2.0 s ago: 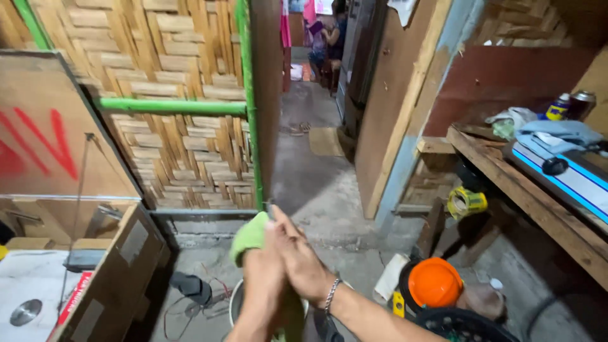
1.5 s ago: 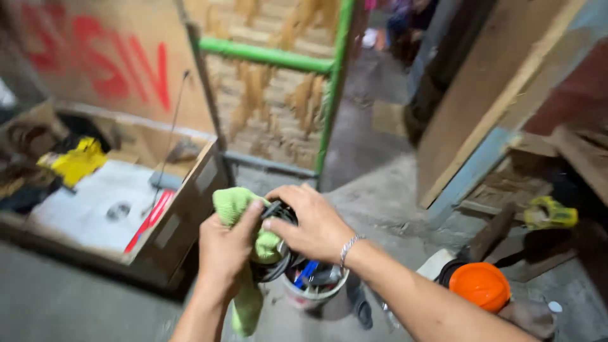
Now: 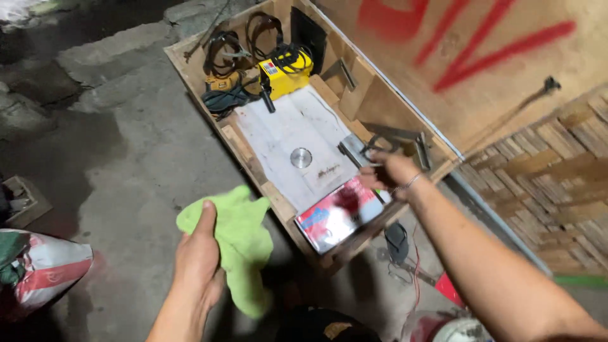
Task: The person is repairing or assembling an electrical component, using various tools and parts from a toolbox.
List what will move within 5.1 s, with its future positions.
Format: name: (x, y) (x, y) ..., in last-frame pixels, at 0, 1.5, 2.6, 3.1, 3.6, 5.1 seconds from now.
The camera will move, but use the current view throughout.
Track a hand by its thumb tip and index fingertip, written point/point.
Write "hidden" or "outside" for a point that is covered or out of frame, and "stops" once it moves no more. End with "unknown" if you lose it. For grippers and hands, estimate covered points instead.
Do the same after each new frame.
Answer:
light green cloth: (237, 237) outside hidden outside hidden hidden
left hand: (209, 204)/(231, 201) outside unknown
right hand: (377, 153)/(372, 156) outside unknown

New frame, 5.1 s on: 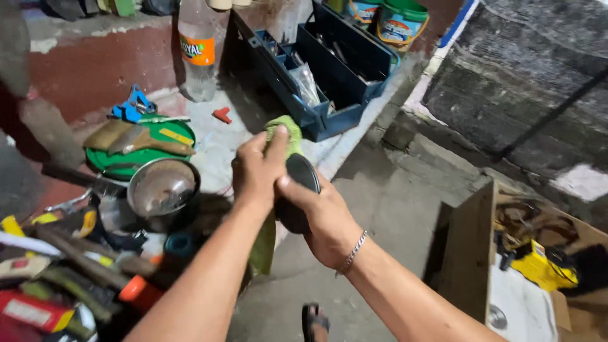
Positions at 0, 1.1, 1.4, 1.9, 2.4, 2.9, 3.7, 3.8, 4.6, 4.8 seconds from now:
light green cloth: (277, 152) (270, 147) (266, 131) (154, 172) (48, 172) (30, 161) (17, 152) (10, 144) (111, 172) (121, 167)
round dark metal disc: (298, 193) (299, 147) (289, 144) (223, 141) (81, 106) outside (37, 105) stops
wooden paintbrush: (133, 140) (133, 140) (133, 140) (133, 140) (133, 140) (133, 140) (133, 140) (133, 140) (117, 87) (126, 86)
left hand: (285, 129)/(285, 139) (283, 136)/(287, 145) (283, 135)/(282, 138) (171, 161)/(150, 161) (53, 155)/(33, 157) (35, 132)/outside (28, 147)/outside (24, 140)/outside (99, 134)/(87, 126) (110, 129)/(107, 125)
right hand: (283, 180)/(278, 166) (298, 157)/(286, 133) (283, 148)/(275, 136) (224, 119)/(223, 118) (88, 100)/(96, 93) outside (111, 78)/(110, 61) (126, 82)/(122, 61) (150, 92)/(145, 88) (159, 95)/(155, 91)

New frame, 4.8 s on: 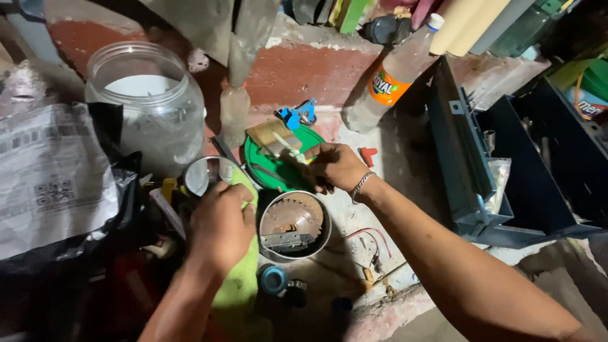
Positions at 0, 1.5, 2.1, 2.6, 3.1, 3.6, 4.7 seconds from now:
light green cloth: (239, 261) (225, 276) (246, 263) (236, 256) (263, 272) (237, 270) (267, 249)
wooden paintbrush: (281, 144) (238, 182) (252, 177) (304, 177) stops
green plastic lid: (282, 160) (285, 149) (260, 124) (219, 167) (274, 178) (243, 173) (313, 164)
blue corner clamp: (297, 114) (297, 114) (297, 114) (297, 114) (311, 121) (298, 144) (298, 144)
small red plastic piece: (368, 154) (368, 154) hidden hidden hidden hidden (317, 166)
left hand: (249, 207)/(248, 200) (233, 212)/(225, 204) (253, 186)/(250, 177) (169, 152)/(186, 151) (216, 188)/(214, 176) (190, 190)/(192, 184) (252, 218)/(251, 208)
right hand: (310, 170)/(306, 161) (316, 150)/(321, 155) (302, 149)/(314, 132) (290, 156)/(280, 150) (304, 139)/(321, 125) (359, 175)/(359, 162) (334, 171)/(334, 159)

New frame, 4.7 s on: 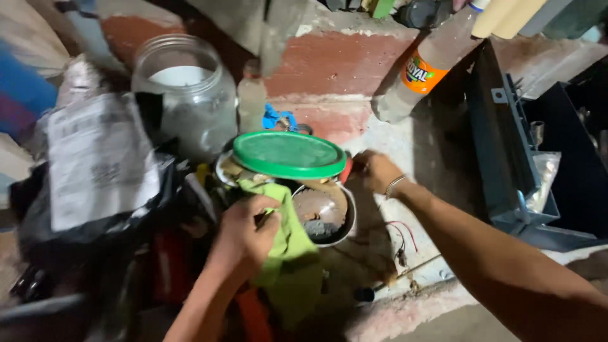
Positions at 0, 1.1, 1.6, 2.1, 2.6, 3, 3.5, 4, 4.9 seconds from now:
light green cloth: (287, 247) (310, 287) (317, 244) (296, 240) (298, 285) stops
small blue pipe fitting: (365, 294) (365, 294) (365, 294) (365, 294) (365, 294) (365, 294) (370, 279) (376, 262) (339, 256)
light blue tape roll: (374, 337) (374, 337) (374, 337) (374, 337) (374, 337) (361, 286) (389, 280) (357, 246) (302, 189)
left hand: (275, 216)/(275, 207) (317, 274)/(310, 227) (320, 287)/(314, 250) (294, 247)/(282, 193) (354, 300)/(356, 277) (334, 277)/(339, 253) (344, 291)/(370, 271) (387, 311)/(389, 275) (342, 286)/(337, 309)
right hand: (363, 176)/(364, 163) (413, 277)/(413, 245) (443, 235)/(445, 235) (364, 301)/(368, 263) (358, 322)/(383, 287) (361, 314)/(382, 292) (404, 304)/(418, 271) (411, 283)/(394, 281) (354, 297)/(353, 308)

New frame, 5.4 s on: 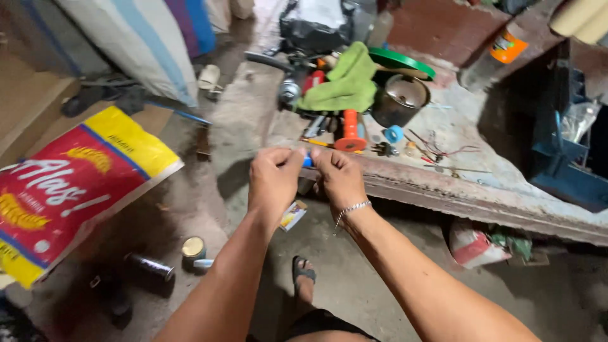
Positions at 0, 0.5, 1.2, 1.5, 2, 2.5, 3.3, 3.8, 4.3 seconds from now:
light green cloth: (347, 84) (347, 84) (347, 84) (347, 84) (347, 84) (347, 84) (293, 130) (289, 120) (289, 120)
small blue pipe fitting: (308, 161) (204, 210) (195, 166) (226, 155) (286, 101) (356, 128) (341, 140) (341, 140) hidden
left hand: (301, 151)/(293, 164) (209, 202)/(212, 218) (195, 168)/(211, 177) (225, 160)/(238, 161) (268, 121)/(267, 128) (325, 160)/(321, 158) (304, 168)/(304, 164) (356, 164)/(362, 149) (363, 163)/(374, 141)
right hand: (315, 151)/(320, 170) (219, 196)/(219, 205) (209, 168)/(200, 167) (237, 153)/(237, 161) (301, 101)/(300, 111) (358, 141)/(370, 152) (385, 172)/(390, 171) (370, 193)/(393, 171) (358, 207)/(366, 192)

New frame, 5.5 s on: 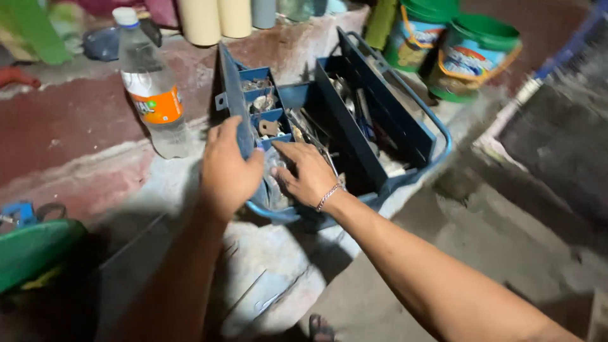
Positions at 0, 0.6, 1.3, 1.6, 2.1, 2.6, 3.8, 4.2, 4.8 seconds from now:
clear plastic bag of parts: (276, 185) (286, 172) (281, 122) (300, 54) (292, 74) (279, 84) stops
blue metal cantilever toolbox: (328, 138) (328, 138) (328, 138) (328, 138) (328, 138) (328, 138) (305, 130) (304, 129) (312, 134)
left hand: (254, 149)/(237, 115) (268, 136)/(253, 111) (243, 124)/(237, 101) (246, 134)/(236, 110) (243, 132)/(234, 110) (246, 123)/(238, 98) (273, 129)/(242, 88) (288, 137)/(245, 96) (293, 151)/(255, 114)
right hand: (275, 171)/(274, 143) (285, 159)/(288, 141) (294, 104)/(300, 99) (308, 29)/(323, 22) (293, 62)/(303, 59) (302, 74)/(301, 89) (288, 119)/(289, 109) (286, 111)/(290, 104) (287, 119)/(300, 104)

